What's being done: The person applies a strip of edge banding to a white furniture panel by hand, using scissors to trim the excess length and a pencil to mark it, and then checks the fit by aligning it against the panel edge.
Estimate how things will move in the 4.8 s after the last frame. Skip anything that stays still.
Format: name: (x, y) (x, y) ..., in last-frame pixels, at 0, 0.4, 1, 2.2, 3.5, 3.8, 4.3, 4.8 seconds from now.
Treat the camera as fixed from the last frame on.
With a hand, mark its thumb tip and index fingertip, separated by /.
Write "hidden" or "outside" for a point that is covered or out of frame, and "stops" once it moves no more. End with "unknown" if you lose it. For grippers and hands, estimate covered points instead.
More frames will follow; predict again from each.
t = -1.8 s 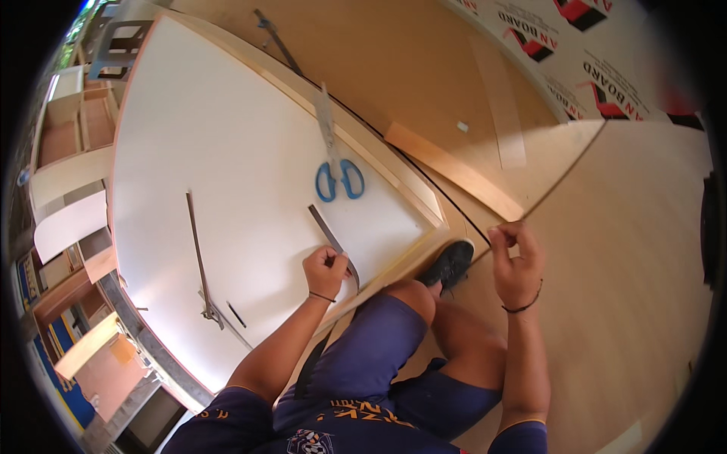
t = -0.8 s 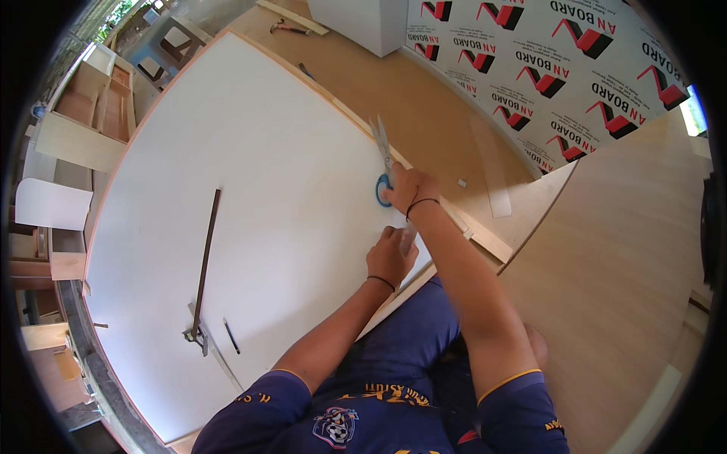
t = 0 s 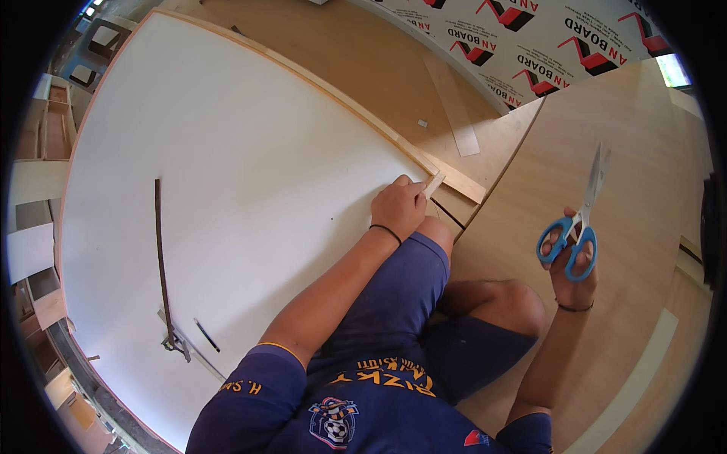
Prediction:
blue-handled scissors: (582, 218) (576, 228) (573, 227) (569, 227) (572, 228) (573, 228) (557, 226) (536, 228)
short edge banding strip: hidden hidden hidden (417, 189) (402, 203) (418, 188) (413, 194) (412, 186)
left hand: (422, 193)/(422, 189) (426, 193)/(425, 191) (426, 187)/(418, 187) (410, 191)/(419, 183) (398, 168)/(393, 159) (419, 191)/(415, 186) (409, 170)/(402, 171) (409, 177)/(405, 177)
right hand: (584, 254)/(566, 207) (575, 265)/(563, 219) (565, 261)/(558, 219) (560, 260)/(556, 220) (564, 262)/(558, 222) (563, 262)/(558, 223) (550, 261)/(543, 221) (531, 266)/(524, 229)

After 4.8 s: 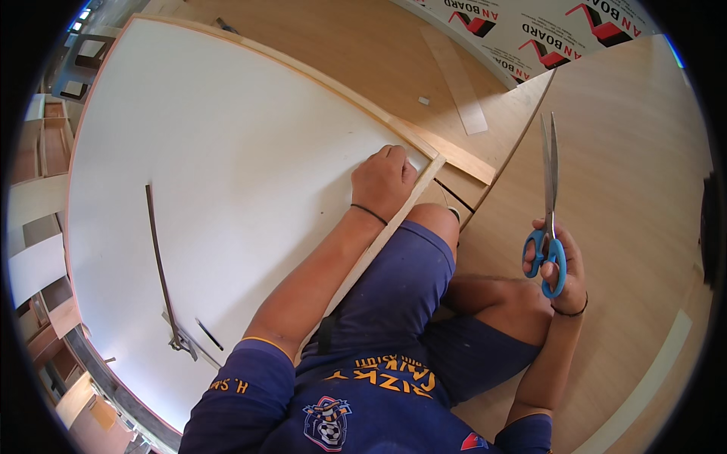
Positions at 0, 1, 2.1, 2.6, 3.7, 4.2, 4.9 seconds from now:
blue-handled scissors: (550, 221) (516, 215) (454, 166) stops
short edge banding strip: (408, 173) (404, 156) (423, 158) stops
left hand: (406, 163)/(403, 162) (409, 158)/(400, 153) (424, 160)/(412, 155) (425, 160)/(413, 156) stops
right hand: (543, 269)/(536, 222) (514, 261)/(510, 221) (458, 187)/(464, 181) (456, 187)/(462, 179) (456, 187)/(464, 182) (459, 191)/(466, 183) (456, 188)/(458, 178)

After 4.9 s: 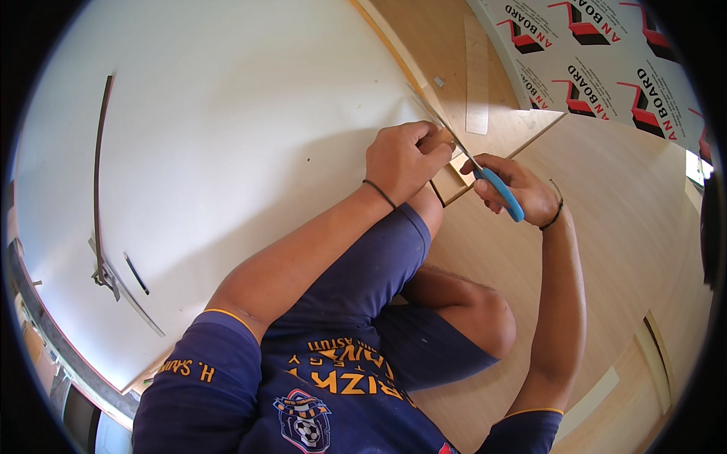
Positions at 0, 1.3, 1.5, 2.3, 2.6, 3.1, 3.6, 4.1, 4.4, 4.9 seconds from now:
right hand: (471, 188)/(467, 175) (470, 190)/(467, 176) (470, 188)/(466, 175) (472, 193)/(467, 175) (473, 192)/(468, 175) (472, 196)/(469, 180) (471, 202)/(472, 183) stops

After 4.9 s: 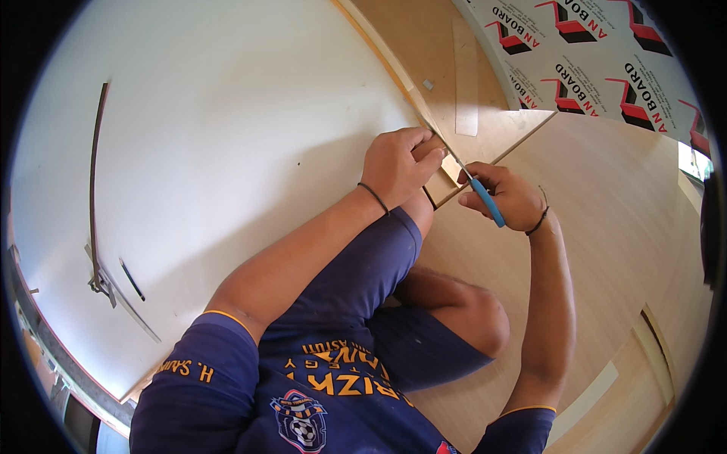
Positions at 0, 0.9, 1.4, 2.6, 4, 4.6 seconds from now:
blue-handled scissors: (465, 169) (486, 112) (536, 157) (535, 166) (443, 110) (514, 119)
left hand: (436, 153)/(425, 147) (426, 153)/(420, 135) (422, 159)/(418, 161) (363, 211)/(360, 204) (387, 202)/(385, 196) (423, 185)/(421, 161)
right hand: (463, 199)/(464, 186) (463, 119)/(475, 105) (506, 184)/(517, 166) (505, 186)/(519, 170) (434, 161)/(453, 133) (475, 142)/(492, 129)

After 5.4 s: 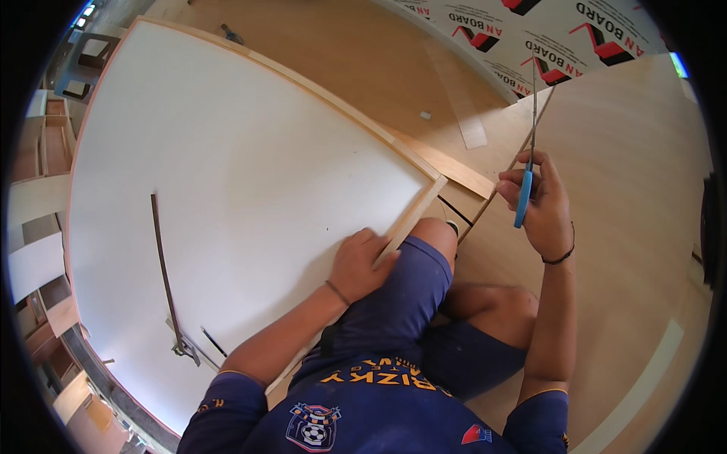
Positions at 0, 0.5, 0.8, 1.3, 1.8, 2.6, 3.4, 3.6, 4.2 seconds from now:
blue-handled scissors: (532, 157) (327, 108) (268, 131) (283, 148) stops
left hand: (393, 261)/(386, 242) (248, 207)/(227, 193) (260, 207)/(241, 194) (270, 192)/(256, 176) (332, 306)/(328, 296) outside outside outside outside
right hand: (500, 183)/(517, 160) (385, 151)/(386, 126) (325, 159)/(323, 136) (344, 153)/(341, 129) (364, 244)/(361, 226) (444, 258)/(435, 244) (222, 433)/(225, 422) (197, 414)/(201, 404) (193, 447)/(193, 441)

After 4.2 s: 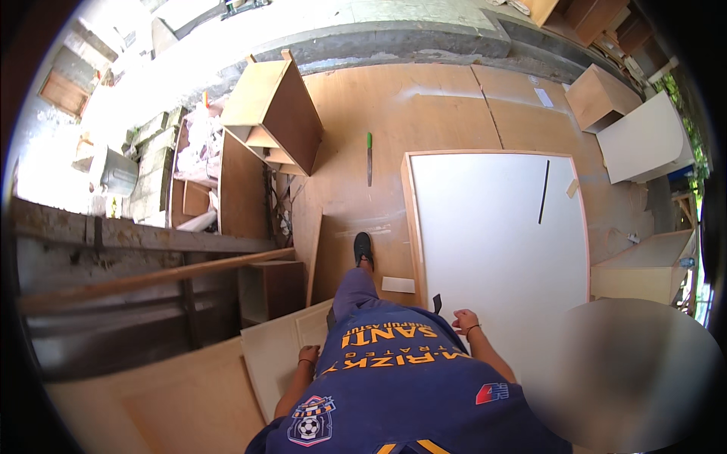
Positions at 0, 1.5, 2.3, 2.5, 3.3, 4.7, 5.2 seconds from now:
small light wooden block: (573, 187) (573, 187) (573, 187) (552, 202) (495, 108) (313, 139) (330, 223)
left hand: (319, 344)/(315, 346) (392, 37)/(389, 44) (452, 73)/(445, 73) (467, 78)/(459, 77) (479, 80)/(473, 79) (413, 134)/(420, 135) (403, 171)/(405, 164)
right hand: (453, 311)/(454, 312) (424, 135)/(424, 138) (533, 170)/(532, 174) (554, 188)/(556, 192) (520, 104)/(520, 107) (319, 139)/(317, 156) (334, 222)/(340, 238)

